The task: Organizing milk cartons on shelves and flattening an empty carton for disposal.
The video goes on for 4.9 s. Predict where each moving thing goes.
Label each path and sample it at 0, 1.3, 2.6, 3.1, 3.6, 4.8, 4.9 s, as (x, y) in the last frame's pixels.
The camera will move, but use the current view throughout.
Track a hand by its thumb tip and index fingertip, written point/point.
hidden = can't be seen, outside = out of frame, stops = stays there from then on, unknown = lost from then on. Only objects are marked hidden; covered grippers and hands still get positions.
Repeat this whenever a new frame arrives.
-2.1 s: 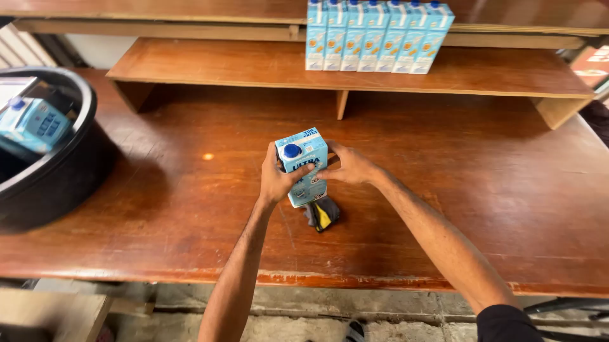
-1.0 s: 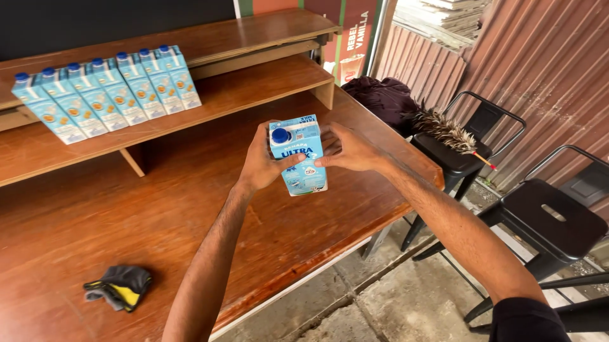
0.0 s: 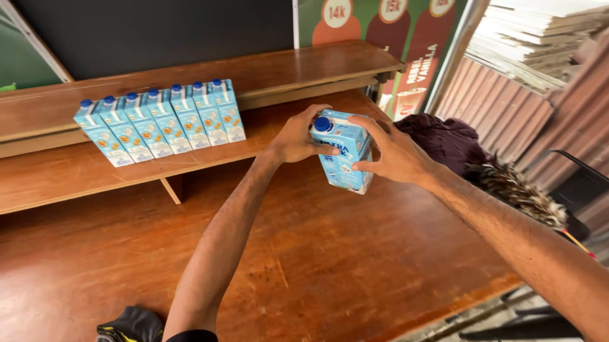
light blue Ultra Milk carton: (343, 152) (252, 112) (245, 105) (243, 103) (248, 112) stops
left hand: (337, 153)/(330, 109) (245, 111)/(245, 98) (234, 95)/(237, 91) (230, 91)/(233, 91) (202, 109)/(209, 98) (164, 185)/(159, 155) (172, 193)/(163, 163)
right hand: (354, 166)/(350, 116) (251, 121)/(254, 92) (241, 120)/(245, 87) (242, 120)/(241, 84) (242, 114)/(228, 79) (268, 154)/(240, 114) (280, 163)/(250, 121)

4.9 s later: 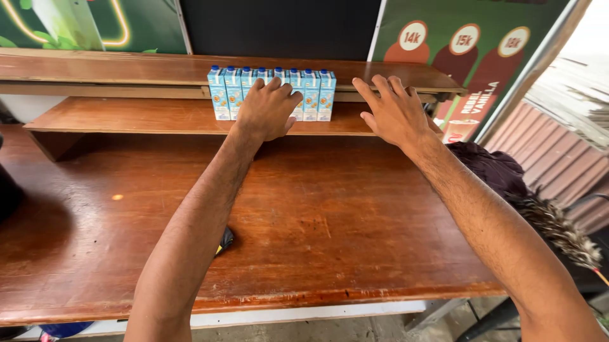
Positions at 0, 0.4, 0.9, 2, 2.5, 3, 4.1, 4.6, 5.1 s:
left hand: (289, 119)/(292, 97) (319, 152)/(319, 127) (374, 221)/(379, 190) (476, 341)/(498, 324) outside outside outside/(375, 340) (321, 324)/(328, 314) (299, 304)/(304, 295)
right hand: (366, 112)/(358, 78) (413, 155)/(411, 116) (491, 236)/(491, 189) outside outside outside outside outside/(365, 325) (332, 314)/(335, 299)

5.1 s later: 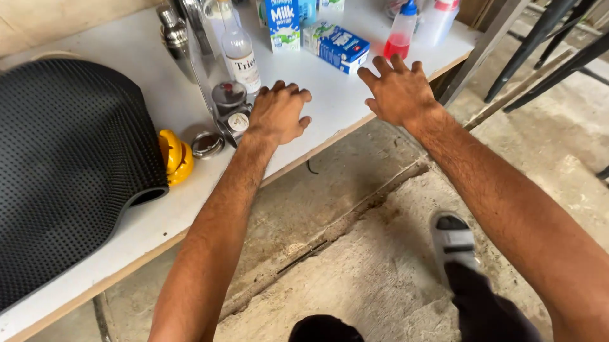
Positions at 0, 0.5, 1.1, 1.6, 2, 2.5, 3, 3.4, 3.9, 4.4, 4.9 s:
light blue Ultra Milk carton: (306, 10) (306, 10) (306, 10) (290, 8) (282, 10) outside outside outside outside outside hidden
left hand: (303, 119)/(303, 99) (300, 90)/(296, 76) (313, 47)/(306, 34) (307, 40)/(296, 19) (305, 41)/(295, 24) (307, 37)/(298, 12) outside outside outside unknown
right hand: (372, 99)/(366, 67) (336, 58)/(331, 37) (316, 30)/(310, 16) (301, 20)/outside (298, 22)/outside (300, 11)/outside outside outside (35, 55)/outside outside unknown

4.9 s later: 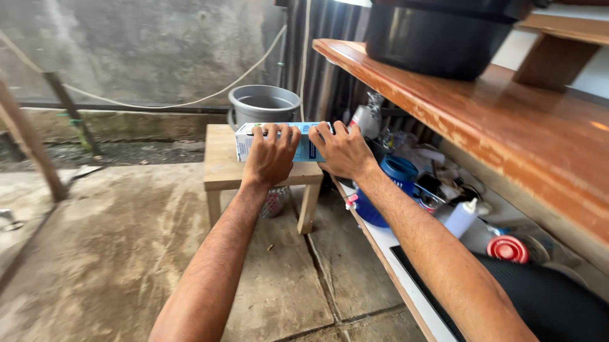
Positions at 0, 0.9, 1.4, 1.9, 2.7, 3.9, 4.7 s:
light blue Ultra Milk carton: (284, 143) outside hidden hidden hidden hidden hidden
left hand: (283, 153)/(288, 127) outside unknown
right hand: (321, 154)/(317, 125) outside unknown

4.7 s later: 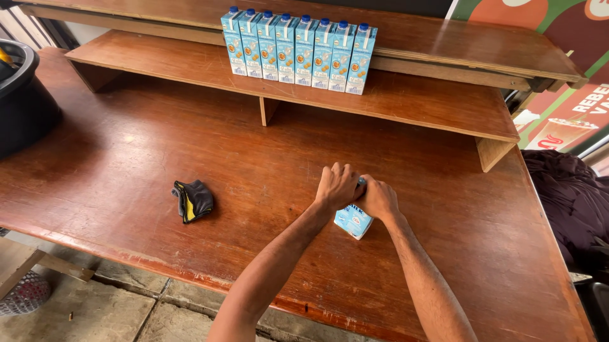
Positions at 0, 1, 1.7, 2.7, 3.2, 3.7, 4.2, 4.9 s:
left hand: (361, 183)/(349, 178) (356, 191)/(351, 181) (355, 193)/(360, 188) (356, 196)/(360, 191) (357, 194)/(356, 186) (351, 195)/(352, 177) (260, 181)/(259, 172) (189, 197)/(192, 193)
right hand: (352, 199)/(360, 185) (351, 197)/(359, 183) (352, 197)/(359, 185) (352, 198)/(359, 186) (350, 198)/(357, 184) (353, 202)/(360, 177) (300, 190)/(303, 161) (188, 197)/(202, 182)

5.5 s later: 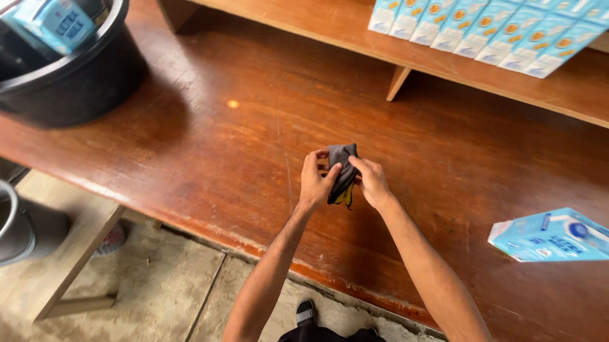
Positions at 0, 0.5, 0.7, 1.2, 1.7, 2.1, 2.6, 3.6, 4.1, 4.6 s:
light blue Ultra Milk carton: (550, 237) (550, 237) (550, 237) (552, 243) (530, 237) (527, 237) (525, 232) (526, 232) (527, 229) (532, 236)
grey and yellow cloth: (342, 171) (421, 168) (471, 193) outside outside (600, 217) outside outside outside outside
left hand: (339, 163)/(327, 152) (428, 204)/(429, 172) (463, 218)/(474, 201) (568, 263)/(581, 215) (571, 256)/(559, 218) (571, 260)/(557, 217) (565, 253)/(551, 214) (570, 253)/(551, 213) (565, 250)/(547, 214) (580, 258)/(565, 210)
right hand: (350, 156)/(346, 161) (430, 162)/(416, 162) (481, 178)/(468, 182) outside (587, 222)/(597, 227) (559, 211)/(567, 204) (586, 227)/(585, 210) (582, 226)/(581, 202) outside/(605, 223) (579, 222)/(562, 205)

